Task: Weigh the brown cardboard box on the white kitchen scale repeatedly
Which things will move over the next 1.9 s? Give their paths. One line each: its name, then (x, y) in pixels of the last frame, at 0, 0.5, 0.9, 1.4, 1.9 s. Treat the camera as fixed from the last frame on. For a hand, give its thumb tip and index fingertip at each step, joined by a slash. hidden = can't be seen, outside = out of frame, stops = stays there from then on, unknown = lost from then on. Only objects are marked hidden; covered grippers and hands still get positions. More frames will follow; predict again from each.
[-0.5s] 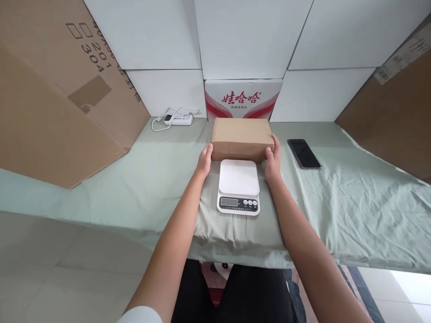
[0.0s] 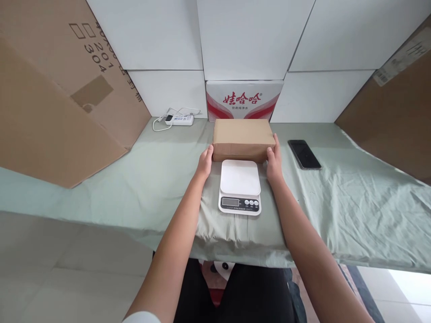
brown cardboard box: (244, 139) (244, 134) (251, 159) (253, 161) (251, 129)
left hand: (211, 142)/(221, 145) (213, 143)/(220, 141) (211, 175)/(221, 163) (207, 176)/(216, 162) (208, 138)/(218, 134)
right hand: (267, 147)/(272, 133) (270, 147)/(276, 129) (281, 181)/(292, 158) (287, 182)/(295, 158) (282, 145)/(286, 123)

